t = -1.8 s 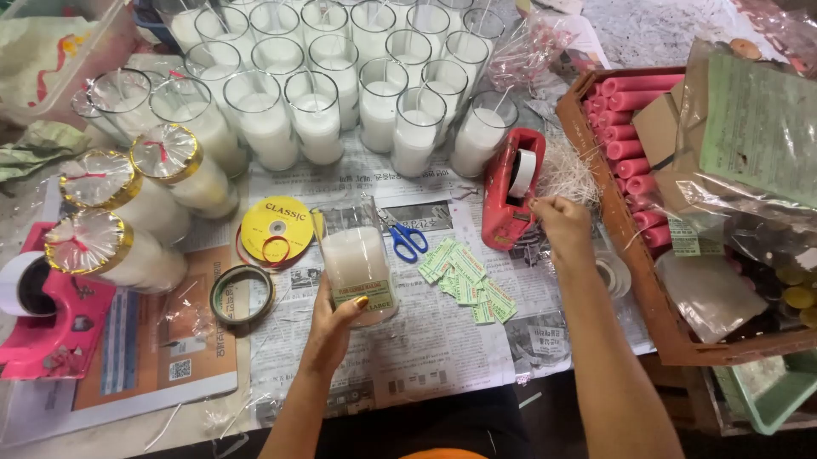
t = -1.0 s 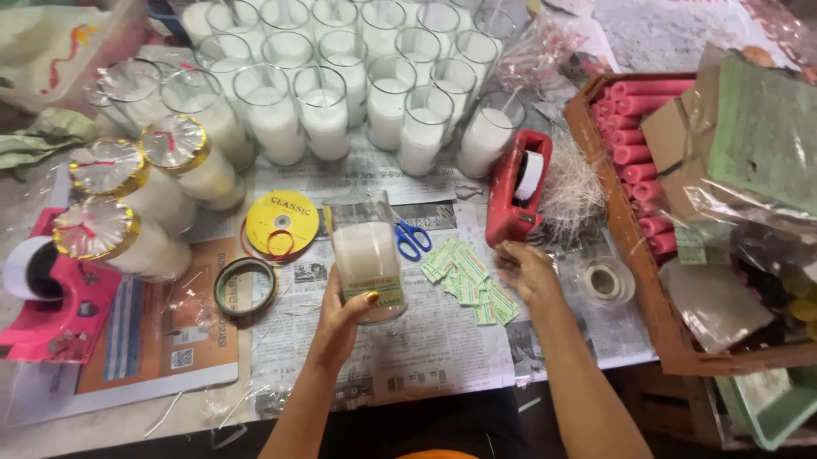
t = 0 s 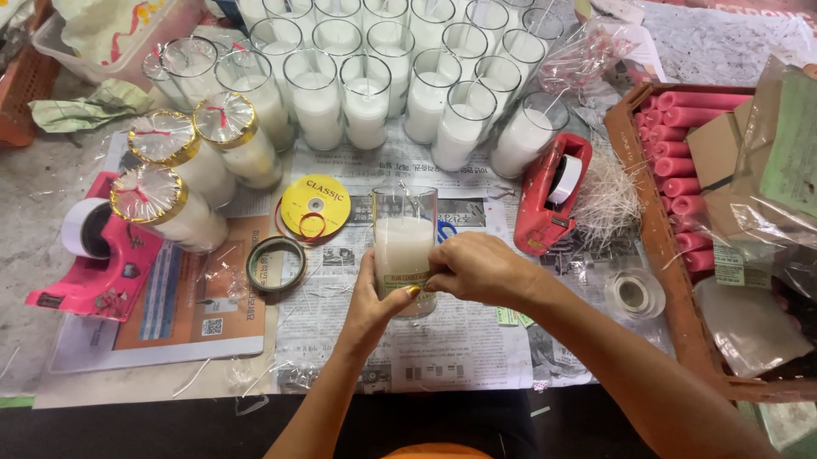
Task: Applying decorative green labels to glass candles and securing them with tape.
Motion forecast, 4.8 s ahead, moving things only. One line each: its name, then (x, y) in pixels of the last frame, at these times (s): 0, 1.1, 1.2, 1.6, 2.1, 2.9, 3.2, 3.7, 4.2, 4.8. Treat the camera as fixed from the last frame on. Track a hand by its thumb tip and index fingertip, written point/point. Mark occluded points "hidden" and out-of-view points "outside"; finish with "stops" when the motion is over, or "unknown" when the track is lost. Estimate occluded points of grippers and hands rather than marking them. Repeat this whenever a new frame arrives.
glass candle with green label: (405, 252) (403, 249) (405, 250) (399, 254) (408, 250) (391, 252) (386, 261) (382, 256) (407, 234) (408, 230)
left hand: (424, 294)/(398, 245) (393, 284)/(401, 252) (395, 285)/(407, 253) (411, 297)/(394, 247) (428, 292)/(411, 242) (428, 288)/(410, 258) (422, 298)/(363, 246) (392, 277)/(384, 241) (416, 266)/(396, 208) (396, 276)/(369, 232)
right hand: (430, 284)/(439, 282) (568, 224)/(565, 220) (567, 222)/(564, 224) (568, 227)/(565, 230) (548, 241)/(548, 241) (455, 284)/(445, 300) (441, 279)/(436, 293) (405, 288)/(444, 287) (462, 318)/(467, 313) (611, 307)/(621, 297)

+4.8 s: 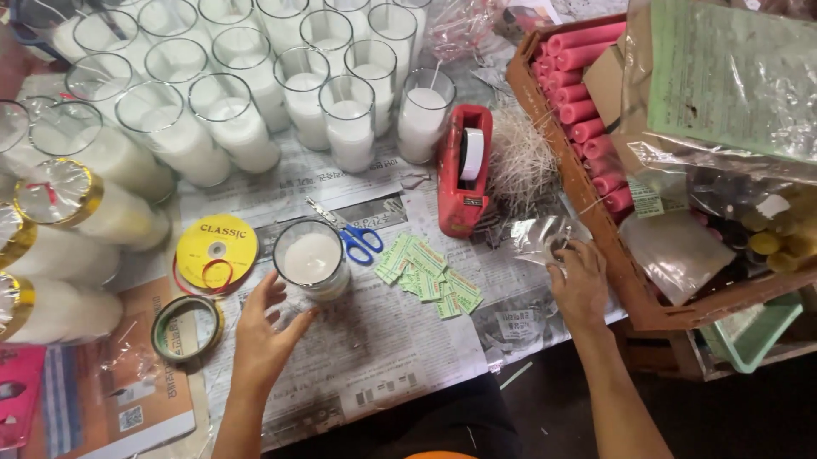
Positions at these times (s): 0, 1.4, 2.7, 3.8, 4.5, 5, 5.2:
white sticker roll: hidden (553, 248) (522, 259) (533, 269) stops
small round sticker: hidden hidden (501, 256) hidden (466, 277) (432, 299) (421, 302)
left hand: (313, 312)/(275, 271) (388, 338)/(387, 322) (501, 255)/(501, 257) (508, 268)/(508, 265) (458, 282)/(462, 278) (426, 305)/(418, 290) (412, 310)/(411, 306)
right hand: (551, 268)/(558, 256) (538, 267)/(547, 264) (516, 286)/(524, 269) (525, 273)/(520, 268) (469, 279)/(459, 275) (442, 298)/(434, 293) (430, 303)/(424, 299)

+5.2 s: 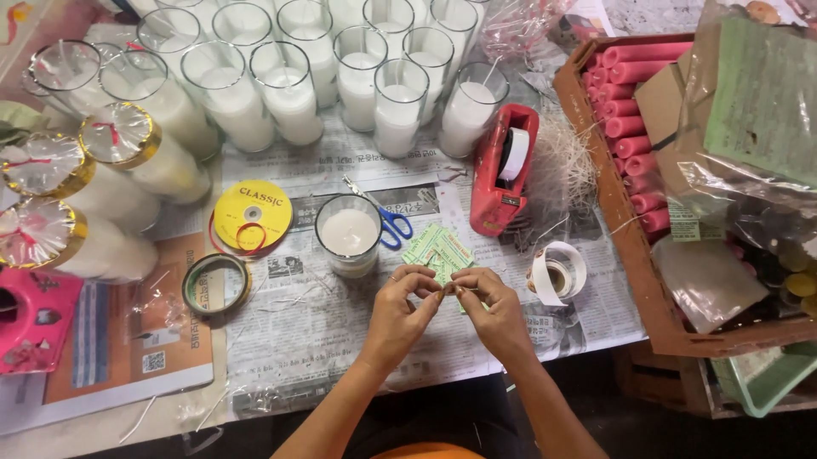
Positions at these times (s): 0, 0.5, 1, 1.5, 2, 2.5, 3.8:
glass candle with green label: (350, 236) (350, 236) (350, 236) (350, 236) (353, 224) (381, 261) (380, 266)
small round sticker: (449, 288) (442, 292) (434, 289) (469, 275) (440, 276) (392, 251) (390, 258)
left hand: (440, 294)/(439, 290) (434, 298)/(427, 288) (427, 294)/(426, 293) (350, 293)/(345, 287) (342, 213)/(356, 191) (358, 224)/(398, 240) (357, 231)/(389, 242)
right hand: (458, 291)/(452, 286) (450, 296)/(443, 293) (444, 294)/(443, 286) (479, 283)/(476, 279) (446, 286)/(441, 280) (403, 249)/(400, 253) (390, 261)/(414, 241)

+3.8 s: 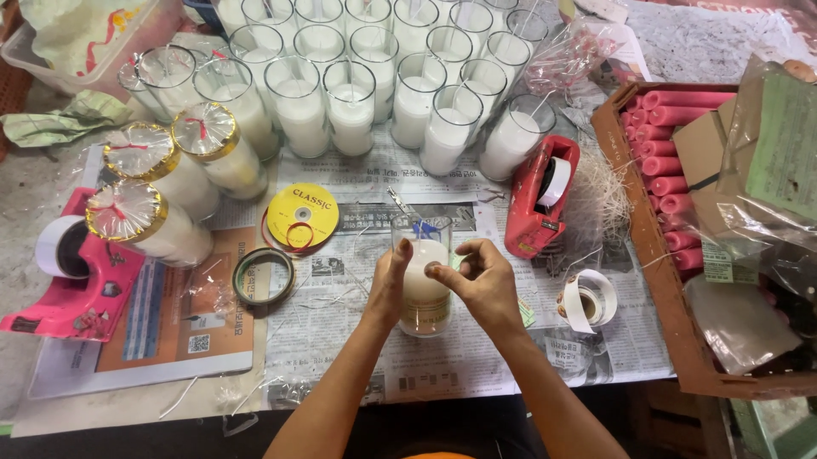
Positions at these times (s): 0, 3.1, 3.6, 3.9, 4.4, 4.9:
glass candle with green label: (423, 275) (407, 241) stops
gold tape roll: (263, 278) (263, 278) (263, 278) (258, 275) (309, 291) (371, 317)
left hand: (412, 239)/(434, 253) (329, 317)/(334, 303) (271, 304)/(270, 289) (263, 303)/(266, 294) (293, 321)/(302, 300) (358, 323)/(376, 306)

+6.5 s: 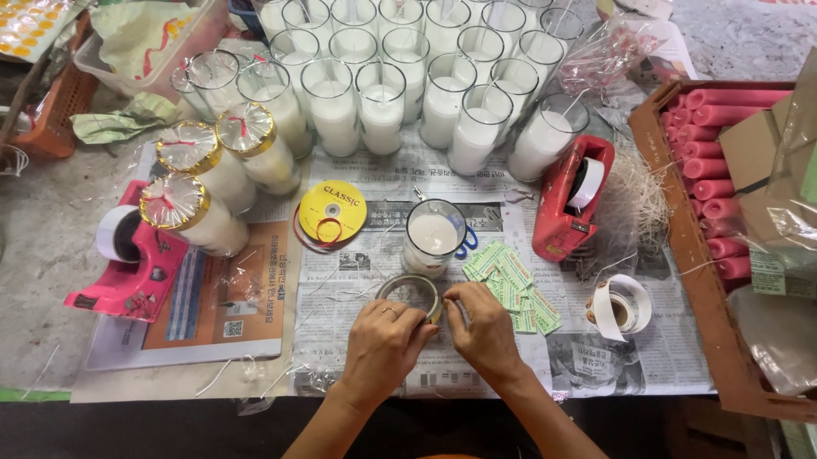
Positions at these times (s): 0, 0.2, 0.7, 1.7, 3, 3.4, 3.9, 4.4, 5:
gold tape roll: (408, 303) (405, 311) (412, 320) (344, 240) (350, 238) stops
left hand: (437, 323)/(421, 327) (434, 327)/(421, 325) (446, 346)/(434, 329) (372, 265)/(358, 263) (381, 263)/(367, 261) (382, 262)/(369, 261) (382, 264)/(369, 260) (383, 272)/(368, 264) (382, 265)/(368, 261)
right hand: (447, 302)/(446, 302) (447, 307)/(442, 303) (447, 309)/(444, 314) (474, 263)/(474, 264) (480, 258)/(482, 261) (480, 247)/(480, 251) (474, 236)/(474, 239) (479, 254)/(473, 243) (411, 273)/(470, 208)

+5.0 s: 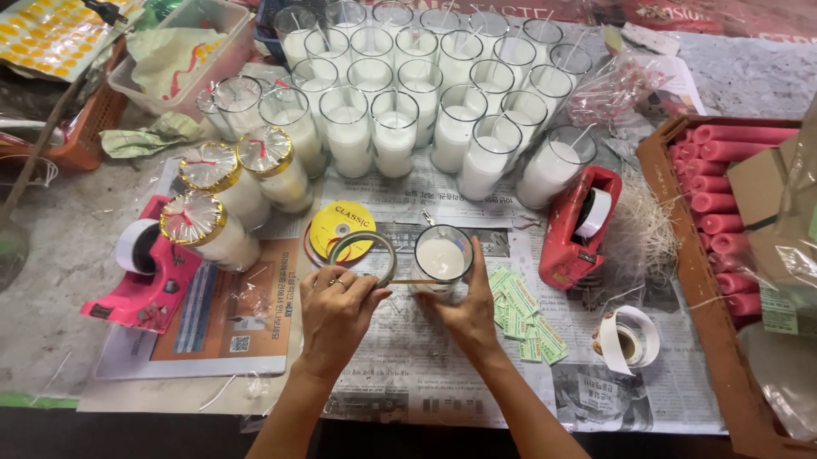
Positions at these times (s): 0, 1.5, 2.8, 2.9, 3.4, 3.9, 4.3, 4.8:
gold tape roll: (361, 261) (381, 258) (361, 212) (374, 209) (392, 223) (380, 241) (382, 272) (377, 283)
left hand: (389, 289)/(375, 284) (415, 277)/(400, 280) (382, 239)/(373, 234) (394, 238)/(384, 234) (412, 251)/(401, 246) (410, 275)/(393, 269) (428, 287)/(412, 288) (418, 309)/(400, 309)
right hand: (417, 298)/(477, 236) (421, 311)/(477, 251) (419, 292)/(471, 243) (419, 295)/(463, 240) (441, 304)/(448, 237) (419, 308)/(468, 242) (441, 304)/(449, 233) (416, 281)/(460, 244)

